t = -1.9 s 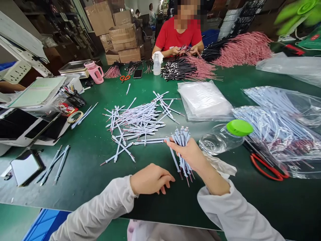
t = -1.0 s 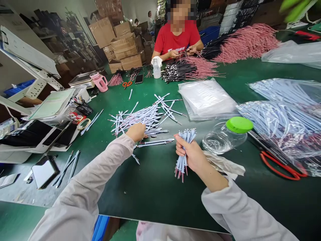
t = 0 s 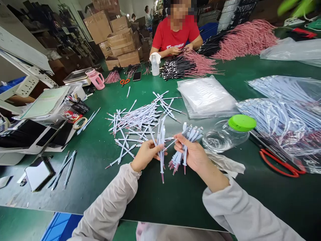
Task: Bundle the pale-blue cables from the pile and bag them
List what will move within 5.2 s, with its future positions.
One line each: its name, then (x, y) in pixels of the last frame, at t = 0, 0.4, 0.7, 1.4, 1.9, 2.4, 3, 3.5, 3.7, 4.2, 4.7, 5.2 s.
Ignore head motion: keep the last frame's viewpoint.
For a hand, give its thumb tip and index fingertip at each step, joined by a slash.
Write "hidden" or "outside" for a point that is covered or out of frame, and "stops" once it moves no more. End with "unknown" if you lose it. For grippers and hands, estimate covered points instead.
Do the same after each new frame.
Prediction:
bundle of pale-blue cables: (185, 146) (181, 150) (179, 153) (182, 151) (182, 152) (184, 152) (183, 152) (182, 150) (184, 151) (181, 151) (179, 154) (181, 152)
handful of pale-blue cables: (161, 146) (163, 150) (163, 150) (166, 152) (165, 160) hidden hidden hidden hidden hidden hidden hidden
handful of pale-blue cables: hidden hidden hidden hidden hidden hidden hidden hidden (147, 112) (162, 145) (162, 151) (158, 148)
left hand: (167, 145)/(164, 146) (168, 147)/(168, 150) (169, 150)/(169, 155) (174, 159)/(176, 163) (172, 154)/(180, 164) (171, 160)/(176, 174) (164, 161)/(166, 171) (151, 117)/(147, 112) (146, 114)/(144, 111) (167, 143)/(166, 145) (167, 148)/(166, 152) (163, 146)/(163, 149)
right hand: (178, 135)/(177, 135) (171, 139)/(170, 140) (166, 145)/(172, 151) (173, 139)/(171, 139) (171, 140)/(174, 146) (174, 140)/(178, 144) (173, 139)/(174, 141) (173, 137)/(174, 137) (175, 135)/(172, 136) (171, 140)/(170, 139) (168, 143)/(172, 147) (171, 139)/(171, 141)

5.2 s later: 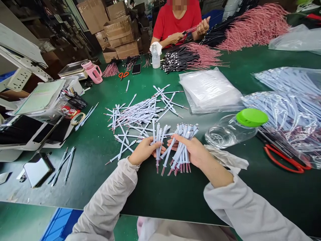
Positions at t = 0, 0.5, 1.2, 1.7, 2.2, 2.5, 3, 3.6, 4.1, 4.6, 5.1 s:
bundle of pale-blue cables: (183, 148) (180, 152) (181, 149) (179, 149) (177, 150) (176, 151) (176, 152) (186, 143) (188, 141) stops
handful of pale-blue cables: (159, 144) (164, 147) (167, 150) (165, 149) hidden hidden hidden hidden hidden hidden hidden
left hand: (164, 142)/(163, 145) (170, 147)/(172, 148) (171, 148)/(174, 151) (172, 151)/(176, 154) (171, 154)/(179, 162) (168, 154)/(178, 162) (171, 157)/(178, 167) (171, 152)/(166, 154) (168, 150)/(165, 152) (168, 147)/(167, 148) (168, 147)/(164, 151)
right hand: (172, 135)/(172, 137) (169, 143)/(176, 150) (170, 138)/(174, 143) (170, 141)/(169, 142) (169, 142)/(166, 142) (169, 143)/(165, 142) (168, 144)/(163, 142) (175, 135)/(174, 133) (179, 131)/(178, 129) (181, 129)/(181, 128) (178, 130)/(179, 129)

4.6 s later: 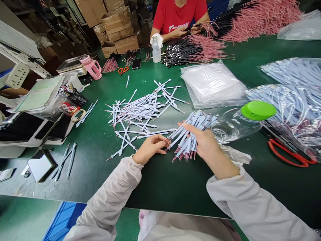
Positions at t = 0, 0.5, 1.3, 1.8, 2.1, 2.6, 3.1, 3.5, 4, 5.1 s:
bundle of pale-blue cables: (191, 135) (190, 136) (191, 136) (191, 136) (191, 135) (191, 135) (190, 135) (190, 135) (180, 159) outside
left hand: (169, 142)/(169, 143) (170, 143)/(166, 146) (171, 143)/(168, 147) (171, 146)/(169, 147) (171, 143)/(167, 146) (170, 147)/(168, 146) (172, 144)/(168, 147) (172, 146)/(168, 150) (155, 135)/(163, 136) outside
right hand: (183, 124)/(183, 123) (180, 125)/(181, 124) (181, 125)/(182, 123) (182, 125)/(182, 123) (182, 124)/(182, 122) (182, 124)/(182, 123) (182, 124)/(182, 123) (182, 125)/(182, 123) (173, 144)/(170, 143) outside/(294, 237)

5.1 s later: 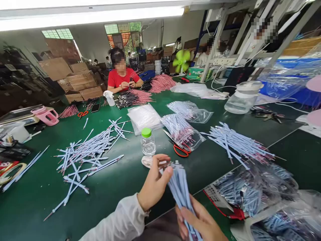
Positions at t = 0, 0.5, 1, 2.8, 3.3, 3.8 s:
bundle of pale-blue cables: (182, 195) (215, 180) (208, 153) hidden hidden hidden
clear plastic bag of pale-blue cables: (182, 132) (182, 132) (182, 132) (182, 132) (184, 132) (189, 111)
left hand: (171, 168)/(170, 160) (187, 142)/(195, 129) (198, 147)/(207, 129) (211, 152)/(212, 132) (206, 135)/(206, 117) (188, 184)/(199, 161)
right hand: (180, 205)/(174, 202) (210, 181)/(207, 170) (203, 157)/(200, 152) unknown

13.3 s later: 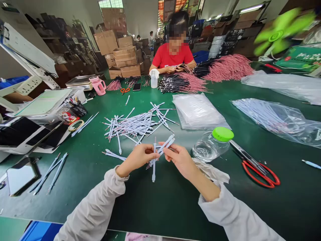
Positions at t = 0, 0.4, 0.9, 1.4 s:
small bunch of pale-blue cables: (160, 151) (165, 158) (171, 155) (168, 152)
left hand: (160, 155)/(156, 159) (166, 163)/(163, 166) (148, 140)/(147, 138) (156, 148)/(155, 148)
right hand: (164, 148)/(159, 144) (168, 147)/(163, 146) (171, 143)/(172, 146) (169, 144)/(166, 143)

